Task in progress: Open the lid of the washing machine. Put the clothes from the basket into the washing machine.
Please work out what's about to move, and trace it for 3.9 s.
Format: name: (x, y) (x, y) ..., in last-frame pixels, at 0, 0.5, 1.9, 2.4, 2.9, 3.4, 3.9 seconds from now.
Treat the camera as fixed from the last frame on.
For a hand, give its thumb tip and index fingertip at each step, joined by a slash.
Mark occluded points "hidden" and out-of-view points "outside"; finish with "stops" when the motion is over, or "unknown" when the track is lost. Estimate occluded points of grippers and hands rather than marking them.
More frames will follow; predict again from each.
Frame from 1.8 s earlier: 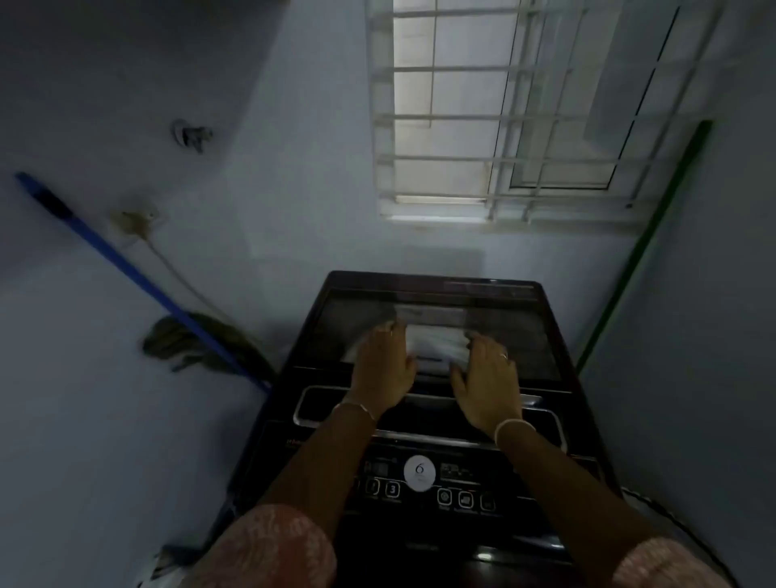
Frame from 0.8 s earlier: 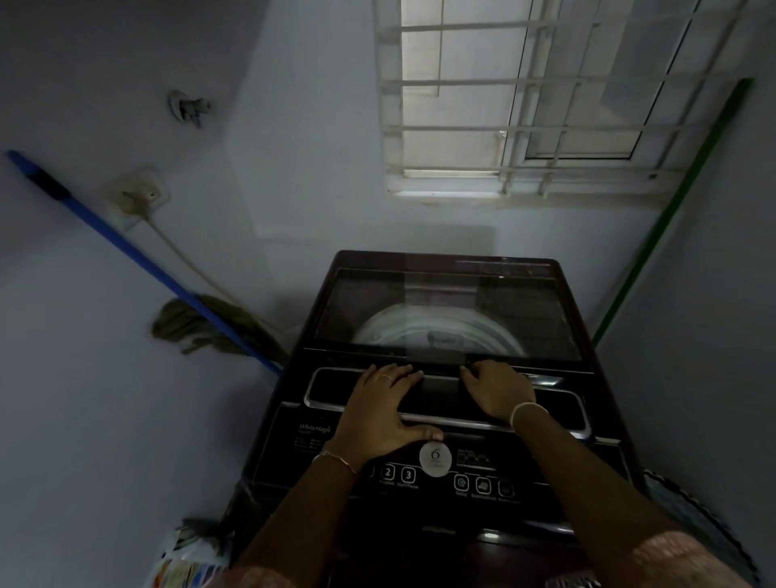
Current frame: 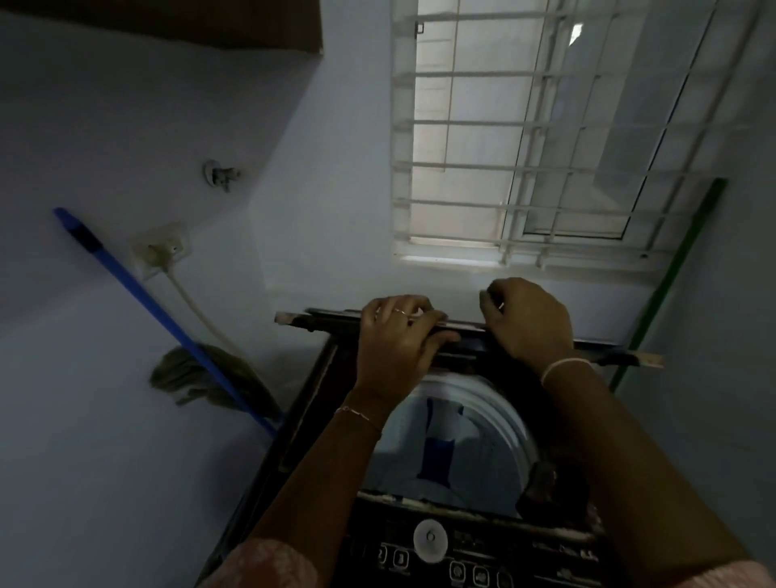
washing machine lid with glass panel: (467, 337) (456, 296) (457, 290) (452, 288) (447, 275) stops
left hand: (452, 327)/(438, 317) (455, 231)/(449, 234) (458, 241)/(449, 193) (453, 242)/(447, 194) (465, 310)/(458, 266) (585, 462)/(585, 425) outside
right hand: (485, 290)/(493, 308) (478, 289)/(485, 238) (454, 238)/(472, 191) (461, 242)/(472, 194) (473, 299)/(482, 255) (588, 466)/(604, 426) outside

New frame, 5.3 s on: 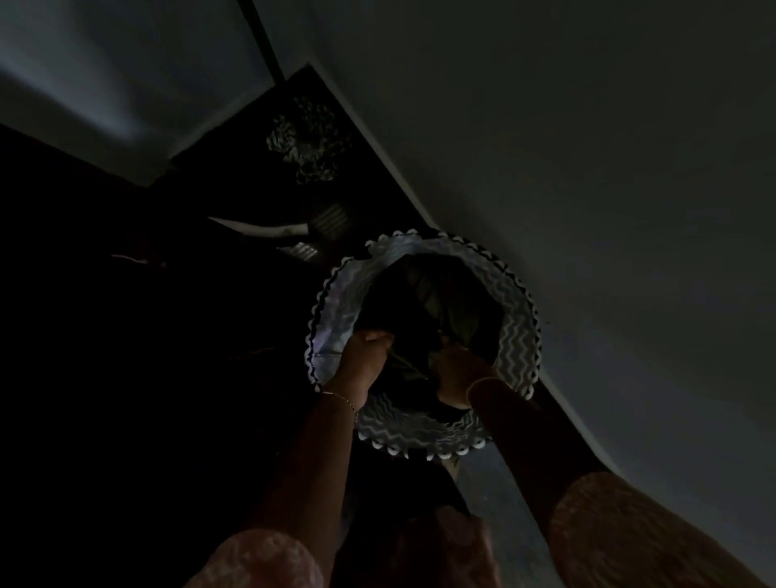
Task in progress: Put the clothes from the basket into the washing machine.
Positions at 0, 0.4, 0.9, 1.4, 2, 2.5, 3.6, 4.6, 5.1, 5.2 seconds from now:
olive green garment: (434, 318) (427, 328) (460, 396) outside hidden hidden hidden outside outside hidden
left hand: (387, 341)/(397, 339) (399, 346)/(405, 342) (438, 342)/(452, 360) (406, 474)/(458, 448) unknown
right hand: (437, 384)/(428, 353) (436, 378)/(434, 372) (476, 395)/(436, 375) (582, 527)/(491, 489) unknown

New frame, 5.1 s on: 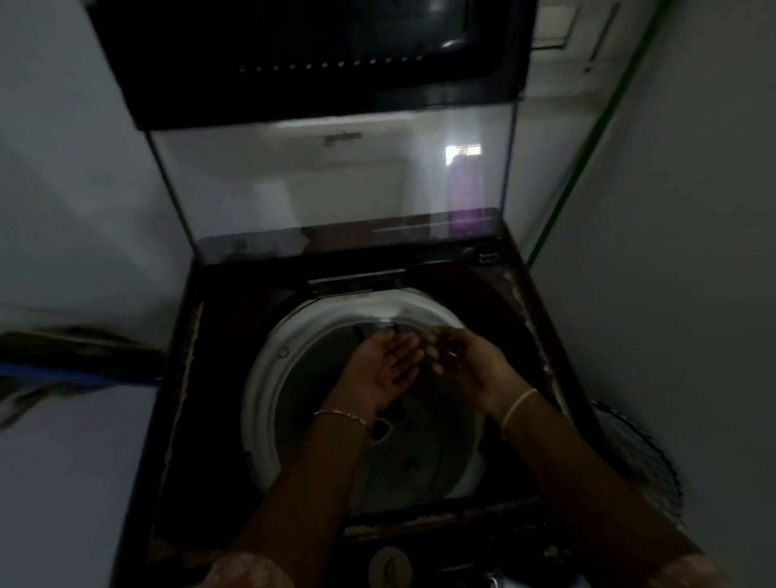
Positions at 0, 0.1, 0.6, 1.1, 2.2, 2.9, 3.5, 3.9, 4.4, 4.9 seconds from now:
olive green garment: (408, 401) (420, 406) (493, 434) hidden hidden hidden hidden hidden hidden hidden
blue pinstriped garment: hidden hidden hidden hidden (575, 517) (610, 504) (738, 518) (764, 533) outside outside
left hand: (398, 336)/(412, 338) (437, 327)/(454, 333) (727, 372)/(753, 381) (672, 451)/(683, 453) (565, 484)/(560, 485) (600, 480)/(615, 485) (678, 477)/(710, 497) (763, 514)/outside outside outside
right hand: (443, 332)/(431, 332) (484, 322)/(470, 318) outside/(771, 375) (729, 465)/(717, 459) (583, 544)/(576, 507) (606, 494)/(603, 491) outside/(753, 502) outside outside outside

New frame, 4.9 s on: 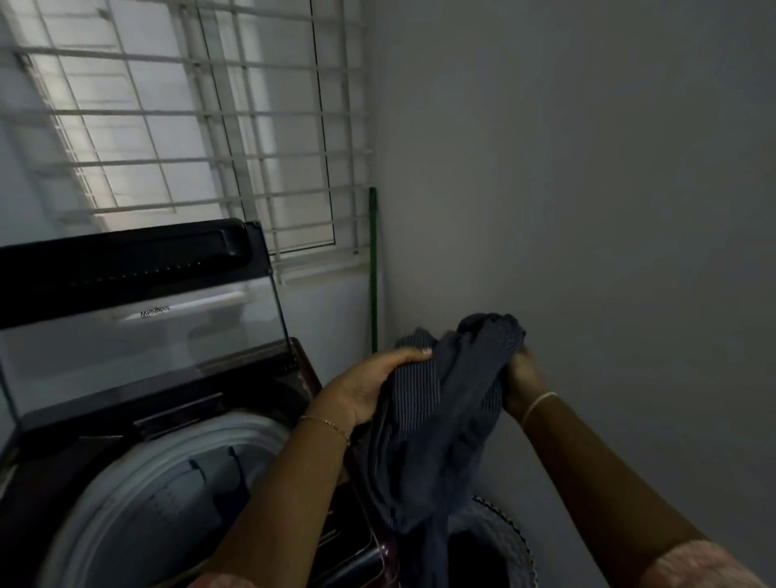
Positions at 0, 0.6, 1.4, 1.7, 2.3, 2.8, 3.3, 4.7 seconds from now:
blue pinstriped garment: (439, 412) (455, 341) (442, 292) (446, 281) (426, 298) (441, 287) (471, 304) (469, 303)
left hand: (435, 357)/(441, 367) (485, 442)/(472, 418) (496, 396)/(440, 329) (443, 346)/(435, 347) (382, 271)/(403, 263) (402, 269)/(427, 258) (421, 333)/(408, 329) (427, 290)/(450, 299)
right hand: (496, 340)/(480, 345) (507, 259)/(475, 259) (473, 220)/(454, 212) (488, 194)/(479, 188) (482, 341)/(503, 314) (450, 315)/(471, 295) (500, 304)/(511, 293) (499, 291)/(466, 294)

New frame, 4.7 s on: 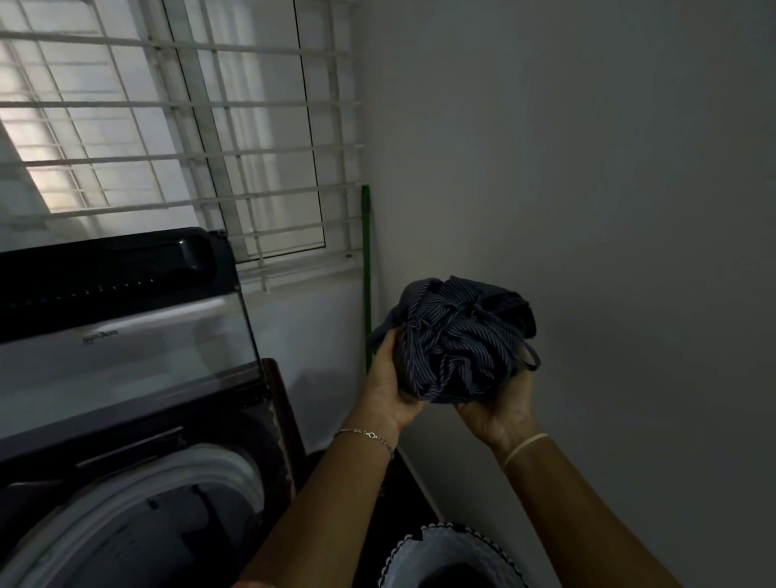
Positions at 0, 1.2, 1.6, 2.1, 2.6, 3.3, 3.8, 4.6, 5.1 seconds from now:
blue pinstriped garment: (461, 339) (235, 435) (118, 488) (116, 583) outside hidden hidden hidden hidden
left hand: (410, 323)/(439, 332) (168, 440)/(209, 436) (49, 511)/(81, 499) (58, 583)/outside (74, 580)/outside (215, 438)/(232, 433) (432, 447)/(445, 452) (431, 587)/outside outside
right hand: (498, 328)/(459, 326) (249, 407)/(278, 389) (186, 437)/(157, 446) (166, 537)/(154, 543) (137, 584)/outside (261, 423)/(245, 421) (464, 450)/(452, 447) outside outside

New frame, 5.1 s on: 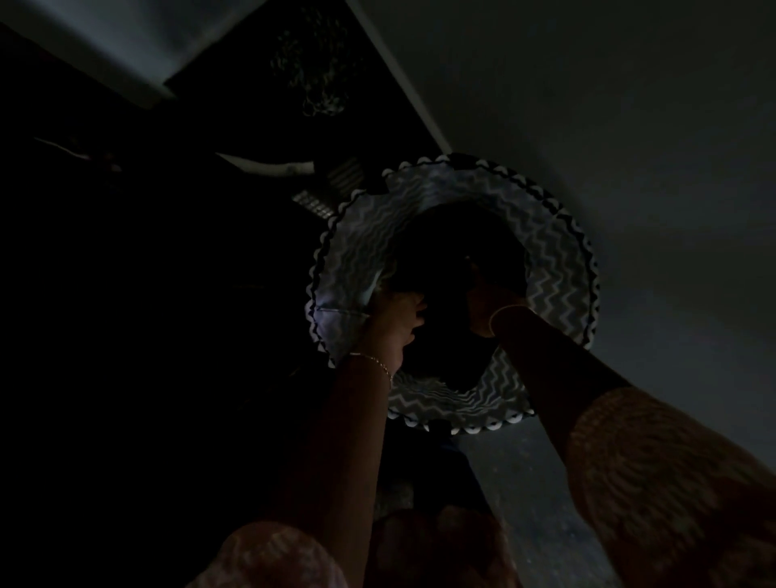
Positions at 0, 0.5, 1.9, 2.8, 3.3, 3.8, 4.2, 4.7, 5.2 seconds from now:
left hand: (413, 298)/(423, 301) (425, 315)/(433, 316) unknown
right hand: (464, 313)/(461, 286) (481, 325)/(482, 313) unknown

